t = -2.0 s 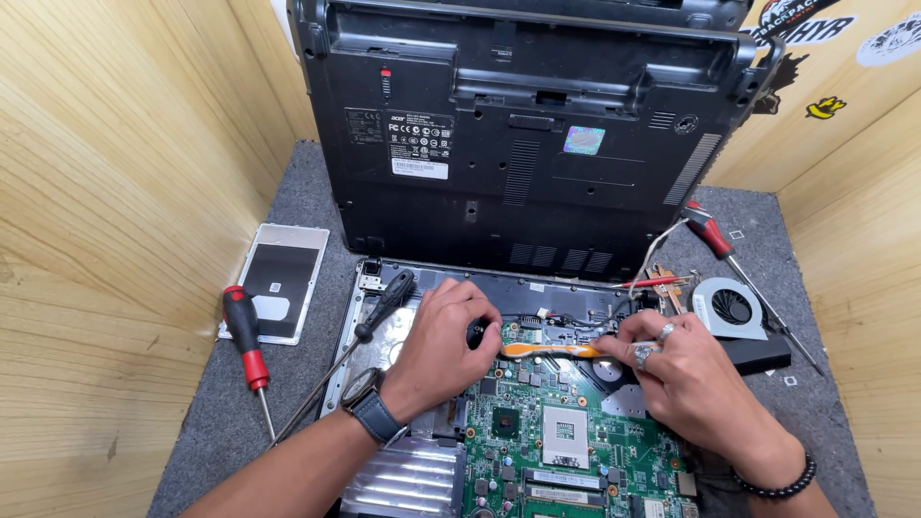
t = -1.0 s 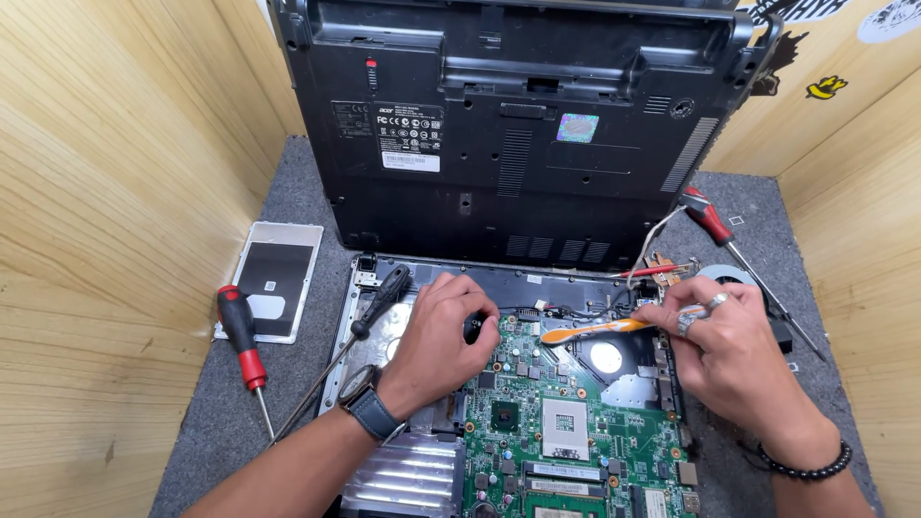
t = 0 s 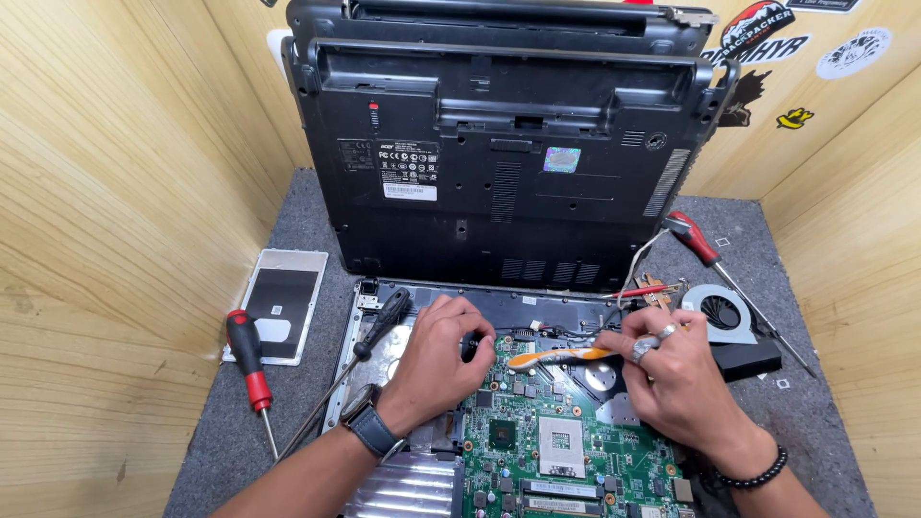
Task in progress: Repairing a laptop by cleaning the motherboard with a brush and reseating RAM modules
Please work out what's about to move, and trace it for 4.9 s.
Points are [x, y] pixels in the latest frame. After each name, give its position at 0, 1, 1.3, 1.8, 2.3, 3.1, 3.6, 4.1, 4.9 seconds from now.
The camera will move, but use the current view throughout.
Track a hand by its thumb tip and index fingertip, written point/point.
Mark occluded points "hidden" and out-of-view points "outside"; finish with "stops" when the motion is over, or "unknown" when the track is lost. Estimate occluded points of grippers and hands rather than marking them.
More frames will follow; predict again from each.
orange and white toothbrush: [587, 353] [594, 361] [613, 352] [600, 360] [602, 370] [615, 369] [633, 367] [613, 385] [615, 388]
right hand: [633, 355]/[596, 339] [596, 371]/[601, 354] [613, 362]/[618, 348] [600, 368]/[606, 354] [597, 380]/[606, 364] [618, 379]/[622, 363] [637, 370]/[641, 359] [623, 385]/[625, 378] [624, 390]/[622, 383]

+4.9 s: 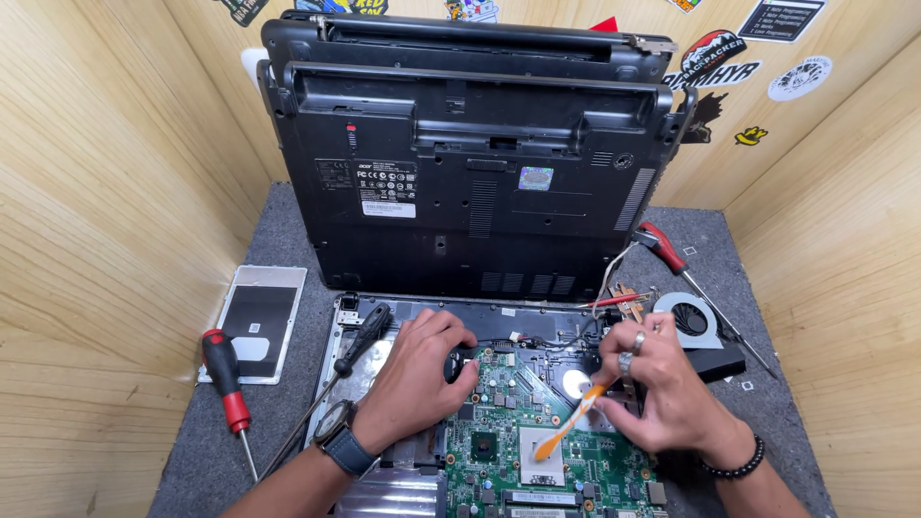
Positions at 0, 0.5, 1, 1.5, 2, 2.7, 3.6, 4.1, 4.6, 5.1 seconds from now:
orange and white toothbrush: [590, 396] [580, 409] [590, 399] [592, 393] [581, 425] [629, 408] [617, 458] [590, 503] [598, 457] [606, 398]
open laptop base with green motherboard: [488, 420] [488, 439] [485, 438] [487, 439] [486, 440] [487, 440] [488, 440] [488, 440] [478, 432] [478, 432]
left hand: [475, 362]/[473, 350] [479, 377]/[469, 370] [489, 388]/[466, 368] [488, 380]/[466, 367] [488, 378]/[467, 368] [488, 378]/[467, 368] [487, 379]/[469, 368] [487, 378]/[469, 366] [491, 386]/[473, 368] outside
right hand: [599, 398]/[597, 391] [584, 413]/[586, 402] [595, 403]/[595, 394] [598, 397]/[602, 386] [586, 429]/[589, 417] [649, 398]/[652, 391] [620, 404]/[624, 407] [580, 439]/[585, 444] [590, 394]/[584, 402] [559, 513]/[572, 500]

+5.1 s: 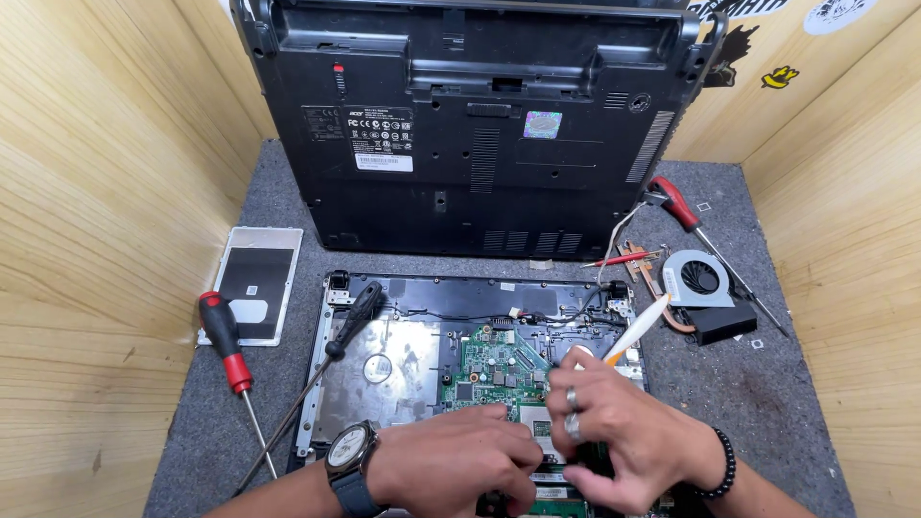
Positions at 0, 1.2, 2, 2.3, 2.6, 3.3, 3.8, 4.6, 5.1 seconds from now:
orange and white toothbrush: [612, 358] [619, 378] stops
left hand: [495, 516]/[507, 516] outside/[500, 508] outside/[520, 499] [500, 512]/[502, 481] [511, 511]/[503, 480] outside outside outside/[521, 508] outside/[520, 504]
right hand: [561, 471]/[575, 459] outside/[591, 487] [565, 497]/[587, 491] outside/[575, 500] outside/[578, 490] outside/[579, 504] outside/[575, 511] [533, 494]/[547, 504] [531, 483]/[559, 489]

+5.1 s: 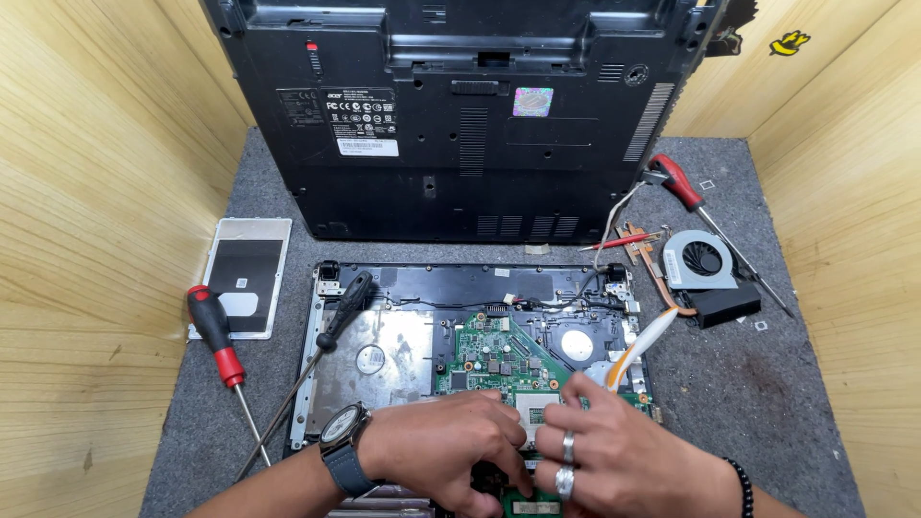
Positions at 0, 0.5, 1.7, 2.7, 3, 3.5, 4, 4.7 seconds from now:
orange and white toothbrush: [619, 368] [632, 394] stops
left hand: [492, 516]/[520, 493] [493, 510]/[511, 459] [484, 513]/[498, 514] outside/[490, 516] outside/[491, 515] outside/[490, 516] outside/[491, 515] outside/[491, 517]
right hand: [529, 474]/[558, 478] [550, 487]/[543, 493] outside/[548, 508] [600, 511]/[597, 501] [594, 517]/outside outside/[559, 485] outside/[556, 494] [592, 510]/[593, 502]

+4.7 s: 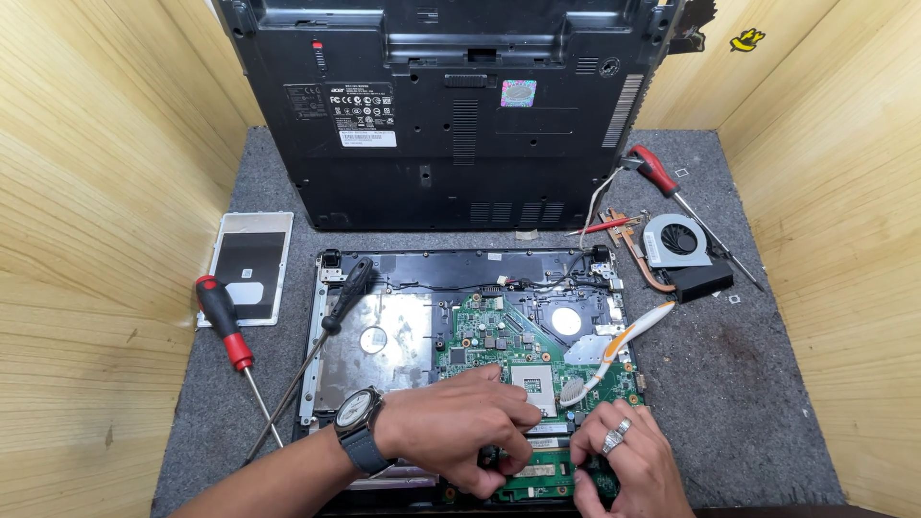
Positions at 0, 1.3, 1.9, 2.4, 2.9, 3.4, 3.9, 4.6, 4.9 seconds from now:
left hand: [492, 485]/[490, 476] [494, 484]/[491, 475] [498, 491]/[492, 473] [499, 489]/[493, 472] [500, 488]/[492, 473] [504, 476]/[493, 459] [512, 475]/[510, 448] [514, 473]/[512, 444] [514, 470]/[518, 442]
right hand: [583, 469]/[584, 461] [571, 468]/[576, 468] [533, 501]/[571, 463] [525, 504]/[572, 474] [535, 497]/[549, 454] [547, 471]/[544, 453] [540, 464]/[548, 436] [566, 456]/[549, 443] [558, 453]/[546, 438]

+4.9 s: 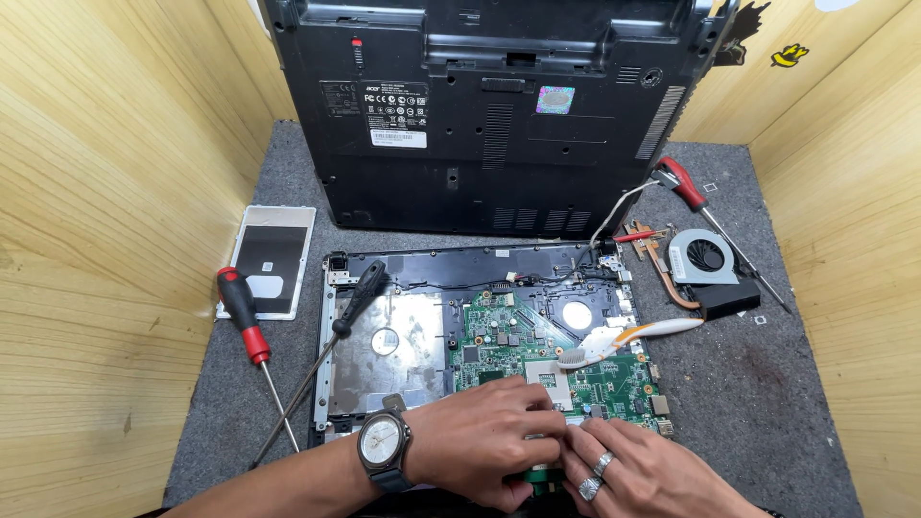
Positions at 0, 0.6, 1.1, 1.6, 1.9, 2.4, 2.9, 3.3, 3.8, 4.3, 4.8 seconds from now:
orange and white toothbrush: [629, 335] [629, 335] [629, 335] [629, 335] [646, 344] [636, 345] [618, 333] [607, 363] [593, 371] [614, 325] [589, 364]
green RAM module: [543, 475] [551, 482] [629, 343] [529, 342] [515, 310] [512, 316] [513, 320] [534, 351] [532, 331] [535, 347] [531, 334]
left hand: [527, 483]/[533, 455] [520, 491]/[532, 448] [548, 405]/[538, 380] [551, 386]/[537, 302] [536, 352]/[513, 263] [535, 352]/[512, 270] [535, 360]/[519, 275] [545, 400]/[549, 306] [546, 379]/[543, 289] [549, 395]/[544, 296] [548, 378]/[535, 285]
right hand: [573, 469]/[560, 452] [560, 475]/[569, 474] [633, 351]/[623, 345] [572, 333]/[570, 339] [604, 360]/[606, 348] [585, 352]/[588, 343] [603, 320]/[594, 326] [590, 330]/[580, 328] [602, 355]/[555, 349] [604, 330]/[589, 328] [581, 360]/[573, 359]

